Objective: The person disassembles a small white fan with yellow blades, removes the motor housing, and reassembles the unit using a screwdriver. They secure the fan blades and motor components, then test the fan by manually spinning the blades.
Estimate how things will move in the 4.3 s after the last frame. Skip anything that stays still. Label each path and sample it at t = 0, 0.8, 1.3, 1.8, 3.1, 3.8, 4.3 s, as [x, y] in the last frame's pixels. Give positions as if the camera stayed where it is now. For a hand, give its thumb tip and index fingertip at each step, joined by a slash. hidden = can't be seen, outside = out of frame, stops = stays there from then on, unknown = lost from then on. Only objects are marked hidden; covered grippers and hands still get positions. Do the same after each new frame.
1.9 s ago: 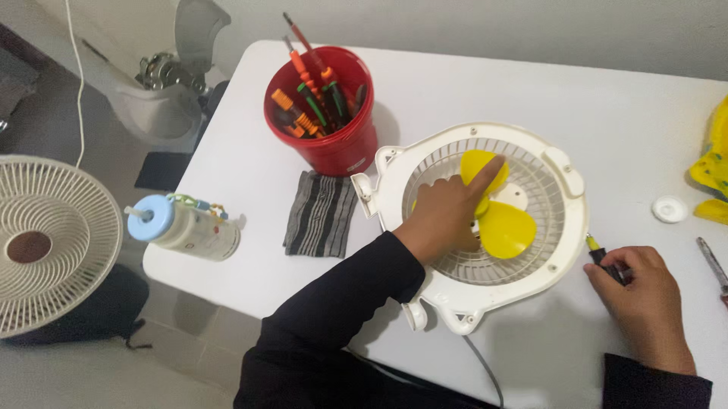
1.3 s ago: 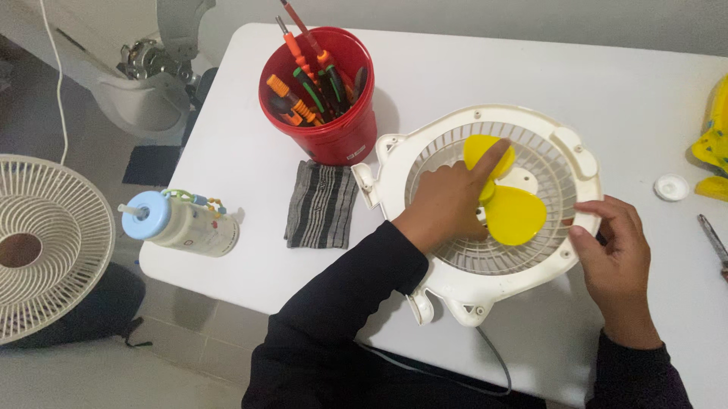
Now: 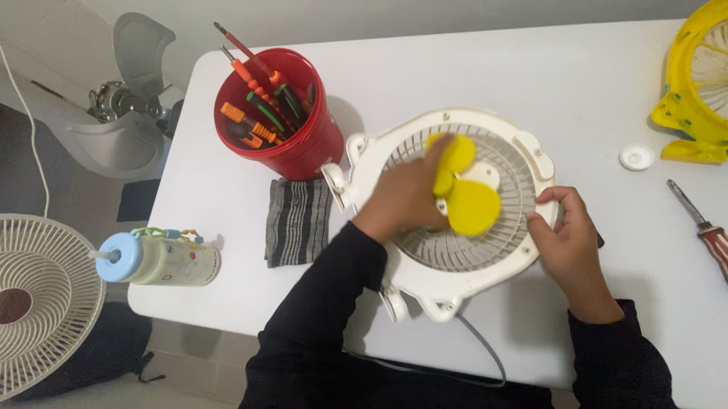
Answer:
white fan housing with grille: [453, 207] [464, 203] [472, 211] [464, 213] [473, 205] stops
black screwdriver with yellow collar: [598, 239] [592, 217] [590, 206] [505, 200] [440, 182] [436, 182] [433, 186]
gray power cord: [495, 358] [400, 367] [547, 339] [505, 377] [493, 363] stops
left hand: [450, 226]/[449, 129] [420, 198]/[405, 140] [436, 354]/[441, 299] [449, 290]/[434, 229] [454, 313]/[439, 213] stops
right hand: [530, 214]/[537, 200] [538, 177]/[542, 162] [577, 217]/[588, 200] [517, 227]/[525, 192] [462, 229]/[451, 200] [451, 222]/[441, 188] [455, 226]/[451, 194]

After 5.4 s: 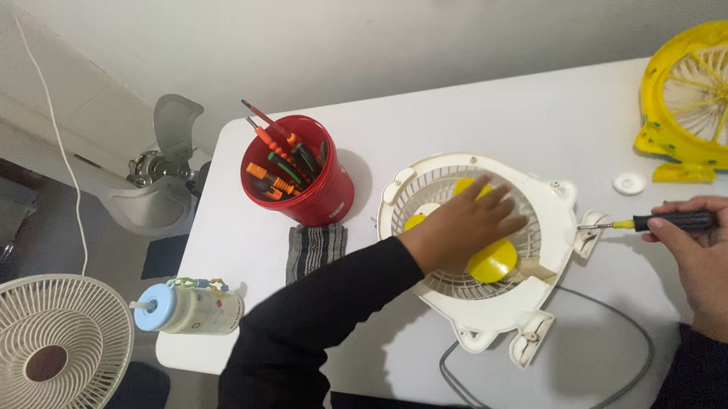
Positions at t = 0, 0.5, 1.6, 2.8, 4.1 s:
white fan housing with grille: [478, 241] [478, 241] [460, 242] [453, 243] [495, 214]
motor with yellow fan blades: [471, 229] [469, 228] [457, 229] [428, 229] [466, 222]
black screwdriver with yellow collar: [651, 223] [624, 229] [611, 234] stops
left hand: [485, 242]/[534, 213] [476, 245]/[528, 223] [448, 272]/[513, 218] [455, 232]/[508, 235] [451, 234]/[441, 185]
right hand: [654, 226]/[680, 217] [620, 237]/[642, 244] [538, 287]/[544, 252] [471, 253]/[454, 205] [483, 247]/[482, 207]

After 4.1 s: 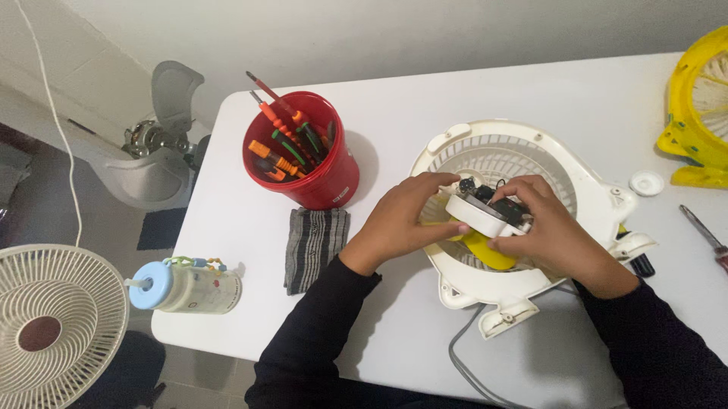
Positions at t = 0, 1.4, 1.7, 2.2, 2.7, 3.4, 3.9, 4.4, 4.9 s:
white fan housing with grille: [512, 214] [518, 208] [496, 186] stops
motor with yellow fan blades: [478, 219] [475, 229] [476, 229] [473, 237] [471, 236] [467, 229] [464, 227] [460, 222] [457, 220]
left hand: [464, 232]/[455, 180] [466, 246]/[480, 196] [469, 246]/[473, 202] [474, 249]/[471, 204] [472, 249]/[464, 208] [470, 237]/[460, 201] [456, 241]/[463, 197] [449, 233]/[454, 191] [446, 229]/[449, 188]
right hand: [493, 245]/[494, 204] [491, 252]/[487, 212] [489, 253]/[487, 210] [493, 226]/[489, 217] [488, 226]/[486, 216] [475, 249]/[489, 210] [474, 245]/[488, 213] [512, 230]/[502, 213] [505, 230]/[507, 224]

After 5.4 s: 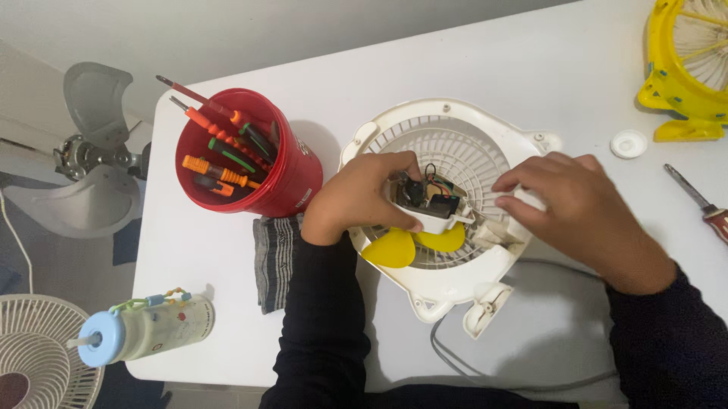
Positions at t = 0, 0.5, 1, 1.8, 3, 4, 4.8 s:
motor with yellow fan blades: [425, 217] [422, 213] [413, 204] [409, 199] [410, 197] [411, 192] [410, 191]
gray power cord: [523, 386] [509, 386] [503, 395] [500, 399] [521, 389] [526, 391] [539, 387]
left hand: [415, 228]/[413, 183] [415, 219]/[406, 180] [412, 210]/[400, 175] [411, 205]/[393, 170] [413, 203]/[395, 169] stops
right hand: [502, 208]/[505, 192] [485, 231]/[489, 236] [469, 224]/[465, 224] [468, 218]/[473, 225] [472, 223]/[474, 222] [464, 212]/[466, 210] [470, 211]/[471, 210]

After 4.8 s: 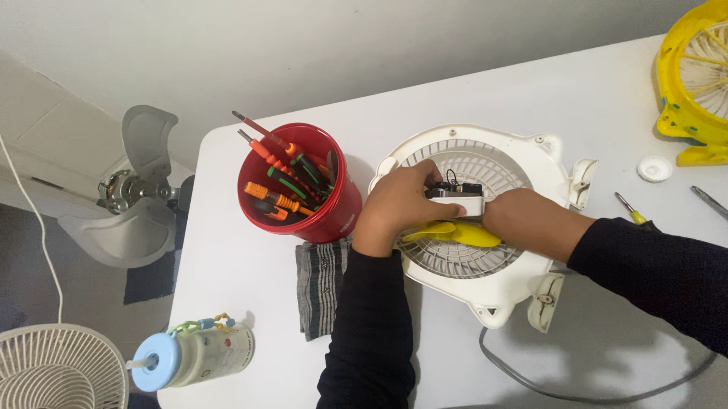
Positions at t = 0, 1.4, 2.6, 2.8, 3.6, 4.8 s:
white fan housing with grille: [469, 216] [469, 216] [485, 211] [481, 218] [478, 222] [489, 246]
motor with yellow fan blades: [453, 209] [458, 209] [470, 218] [470, 226] [463, 252] [439, 310]
gray power cord: [591, 400] [599, 403] [672, 305] [672, 305] [672, 305] hidden
left hand: [460, 216]/[436, 185] [453, 212]/[441, 184] [459, 257]/[449, 204] [456, 264]/[447, 215] [467, 277]/[463, 233] [423, 318]/[398, 258]
right hand: [503, 231]/[503, 230] [510, 219]/[500, 214] [579, 257]/[594, 254] [568, 265]/[583, 267] [558, 234]/[572, 236] [551, 203]/[560, 175]

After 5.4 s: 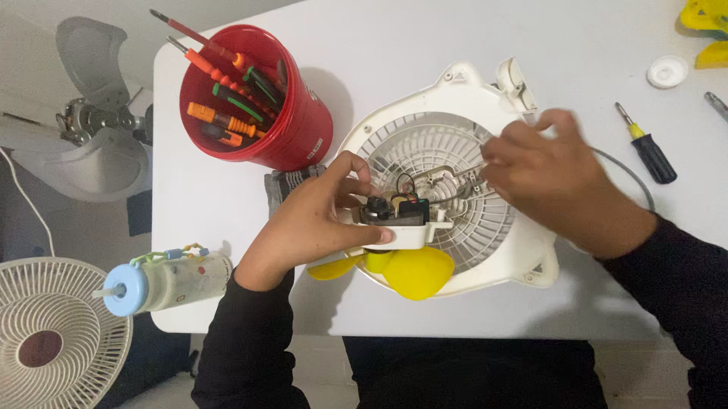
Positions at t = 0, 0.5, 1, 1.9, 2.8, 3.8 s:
motor with yellow fan blades: [398, 236] [403, 230] [403, 223] [401, 218] stops
gray power cord: [626, 168] [613, 162] [599, 169] [597, 172] [601, 172] [591, 173]
left hand: [389, 241]/[367, 185] [395, 235]/[370, 180] [394, 227]/[371, 174] stops
right hand: [497, 174]/[493, 171] [501, 185]/[507, 189] [496, 183]/[500, 188] [494, 185]/[497, 192] [489, 184]/[491, 191] [473, 184]/[437, 138]

